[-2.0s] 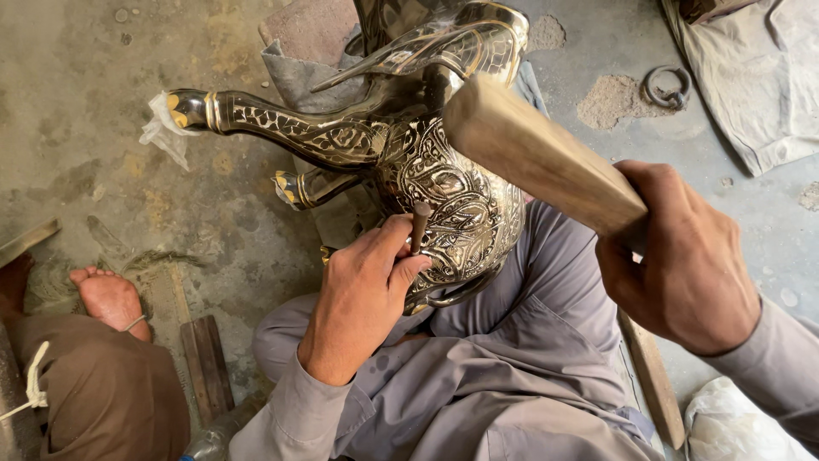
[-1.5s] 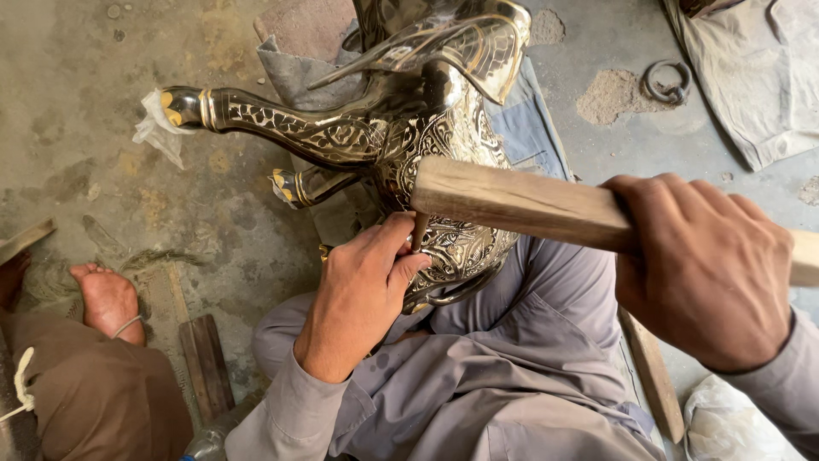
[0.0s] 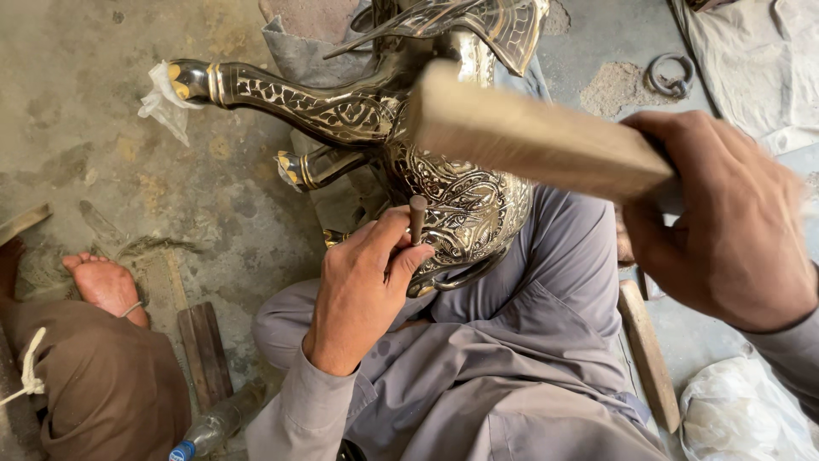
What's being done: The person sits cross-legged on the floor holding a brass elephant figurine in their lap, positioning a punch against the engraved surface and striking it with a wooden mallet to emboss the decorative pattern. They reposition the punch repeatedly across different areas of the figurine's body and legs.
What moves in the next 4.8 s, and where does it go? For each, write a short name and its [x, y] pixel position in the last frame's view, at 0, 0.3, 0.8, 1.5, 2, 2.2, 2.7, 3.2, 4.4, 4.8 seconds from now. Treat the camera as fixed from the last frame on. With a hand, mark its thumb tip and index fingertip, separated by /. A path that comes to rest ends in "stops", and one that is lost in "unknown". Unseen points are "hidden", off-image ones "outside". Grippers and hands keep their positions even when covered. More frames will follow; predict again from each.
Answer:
wooden mallet stick: [601, 160] [586, 144] [599, 182] [635, 218] [614, 206] [607, 208] [624, 202] [650, 230] [667, 174] [673, 184]
small metal punch: [417, 224] [412, 225] [412, 227] [417, 239] [426, 229] [429, 226] [426, 220] [418, 232] [434, 240] [432, 243]
left hand: [431, 244]/[415, 222] [428, 247]/[410, 223] [425, 250]/[408, 230] [430, 254]/[414, 232] [434, 255]/[424, 217] [436, 252]/[423, 218] [438, 244]/[425, 212] [432, 252]/[416, 230] [435, 257]/[438, 226] [433, 258]/[439, 227]
right hand: [628, 193]/[634, 126] [603, 189]/[621, 129] [620, 204]/[618, 151] [634, 209]/[628, 185] [636, 249]/[651, 183] [639, 251]/[653, 185] [664, 228]/[646, 163] [672, 229]/[670, 207] [605, 247]/[634, 207] [605, 256]/[629, 206]

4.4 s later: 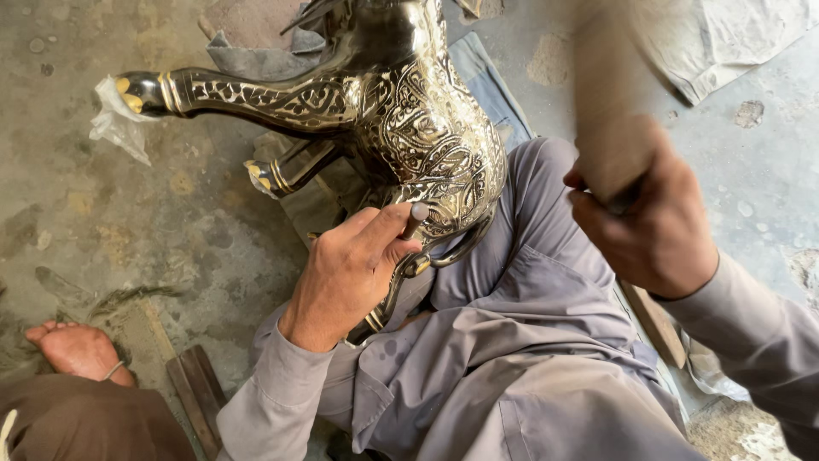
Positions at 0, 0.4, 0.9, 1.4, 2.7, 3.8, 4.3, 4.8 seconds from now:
wooden mallet stick: [614, 115] [621, 121] [580, 171] [601, 191] [596, 178] [617, 167] [635, 161] [587, 192]
small metal punch: [413, 223] [412, 226] [410, 230] [411, 231] [406, 216] [430, 213] [428, 218] [428, 220]
left hand: [418, 240]/[414, 209] [416, 242]/[415, 208] [414, 247]/[413, 212] [410, 244]/[416, 210] [418, 236]/[403, 204] [409, 235]/[430, 201] [395, 235]/[426, 208] [400, 238]/[424, 207]
right hand: [574, 196]/[592, 152] [575, 202]/[587, 151] [590, 200]/[595, 151] [599, 178]/[600, 155] [626, 188]/[600, 151] [584, 217]/[600, 182] [572, 230]/[593, 182] [590, 229]/[599, 183]

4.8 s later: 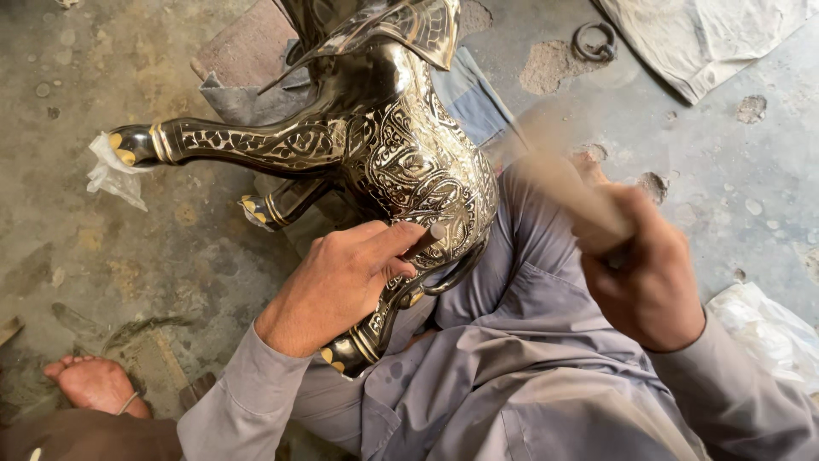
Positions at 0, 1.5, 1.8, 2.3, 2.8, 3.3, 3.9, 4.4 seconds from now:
wooden mallet stick: [582, 205] [619, 177] [596, 223] [579, 216] [589, 201] [629, 177] [583, 223] [622, 197]
small metal punch: [424, 242] [431, 229] [416, 223] [432, 227] [432, 230] stops
left hand: [398, 261]/[419, 230] [417, 257]/[424, 221] [420, 253]/[411, 216] [414, 252]/[425, 222] [402, 254]/[428, 224] [394, 253]/[426, 226] stops
right hand: [588, 242]/[593, 196] [580, 245]/[598, 205] [608, 238]/[597, 201] [593, 232]/[590, 197] [580, 239]/[595, 195] [572, 247]/[592, 199] [595, 243]/[597, 203] [579, 250]/[598, 217]

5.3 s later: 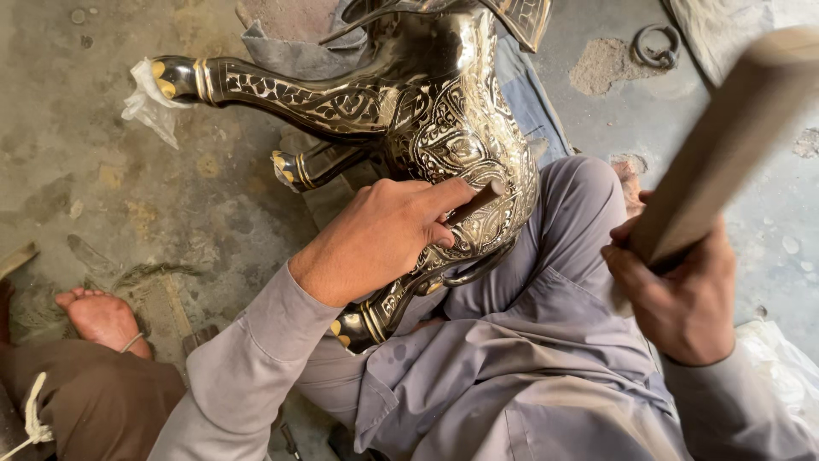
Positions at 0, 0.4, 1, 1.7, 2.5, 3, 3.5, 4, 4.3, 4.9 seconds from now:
wooden mallet stick: [691, 179] [638, 218] [604, 188] [611, 202] [619, 148] [596, 190] [595, 182] [636, 150] [594, 209] [605, 195]
small metal punch: [472, 205] [458, 195] [313, 218] [311, 224] [448, 193] [449, 189] [449, 196] [449, 198] [447, 206] [445, 213]
left hand: [453, 232]/[473, 192] [445, 226]/[448, 186] [339, 222]/[322, 212] [337, 226]/[328, 217] [446, 215]/[454, 172] [446, 211]/[441, 186] [448, 215]/[453, 179] [446, 225]/[449, 183] [441, 224]/[453, 189] [427, 227]/[450, 197]
right hand: [617, 251]/[652, 201] [645, 240]/[651, 203] [560, 196]/[560, 188] [628, 223]/[627, 190] [608, 221]/[619, 180] [607, 213]/[599, 172] [610, 213]/[610, 173] [599, 232]/[614, 184] [608, 225]/[605, 188] [607, 240]/[617, 200]

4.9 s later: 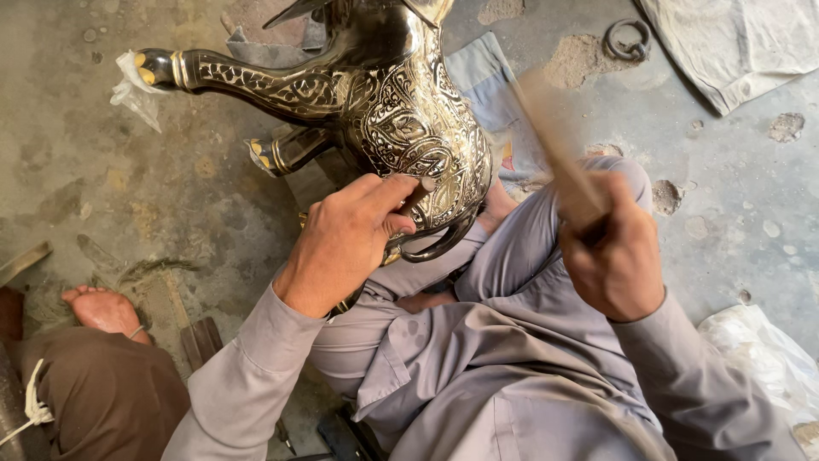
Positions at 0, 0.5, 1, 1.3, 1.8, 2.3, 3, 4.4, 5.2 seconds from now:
wooden mallet stick: [569, 179] [564, 212] [565, 203] [610, 175] [546, 225] [561, 218] [551, 212] [626, 167] [556, 195]
small metal punch: [415, 199] [416, 210] [415, 218] [411, 218] [406, 224] [418, 228] [414, 229] [439, 220] [441, 224]
left hand: [399, 213]/[417, 183] [399, 220]/[415, 195] [385, 229]/[414, 207] [384, 226]/[410, 203] [381, 227]/[406, 207] [388, 232]/[414, 213] [385, 234]/[412, 216] [400, 230]/[426, 221] [401, 226]/[431, 216]
right hand: [573, 222]/[580, 183] [580, 231]/[575, 192] [565, 226]/[575, 193] [559, 231]/[586, 195] [568, 245]/[561, 205] [564, 228]/[564, 199] [557, 227]/[561, 196] [561, 200]/[576, 180] [564, 198]/[562, 177]

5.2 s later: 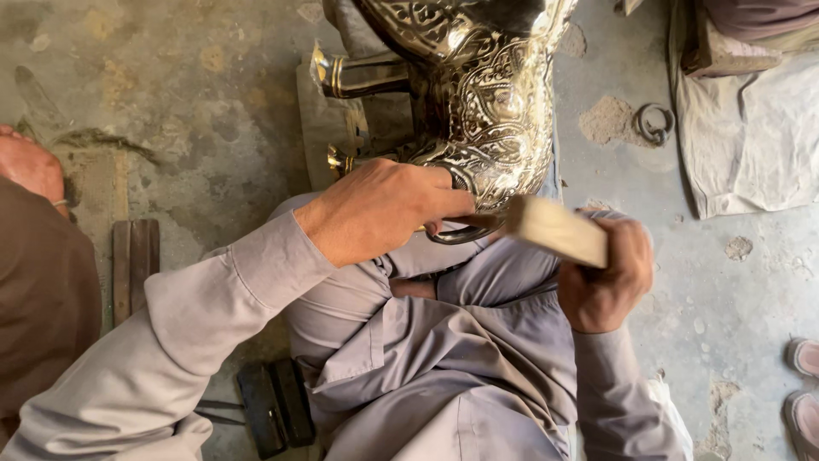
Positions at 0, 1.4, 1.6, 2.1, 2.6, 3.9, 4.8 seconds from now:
wooden mallet stick: [569, 237] [574, 241] [557, 252] [705, 245] [657, 209] [539, 148] [536, 154]
small metal punch: [471, 220] [458, 218] [454, 226] [399, 141] [474, 148] [452, 146] [427, 156]
left hand: [431, 207]/[465, 210] [416, 212]/[457, 210] [407, 219]/[451, 219] [417, 171]/[410, 132] [463, 182]/[474, 136] [442, 175]/[445, 145] [429, 176]/[432, 135]
right hand: [574, 242]/[584, 223] [580, 256]/[584, 236] [570, 267]/[580, 247] [611, 320]/[703, 262] [588, 261]/[620, 244] [572, 190]/[585, 148] [572, 175]/[577, 141]

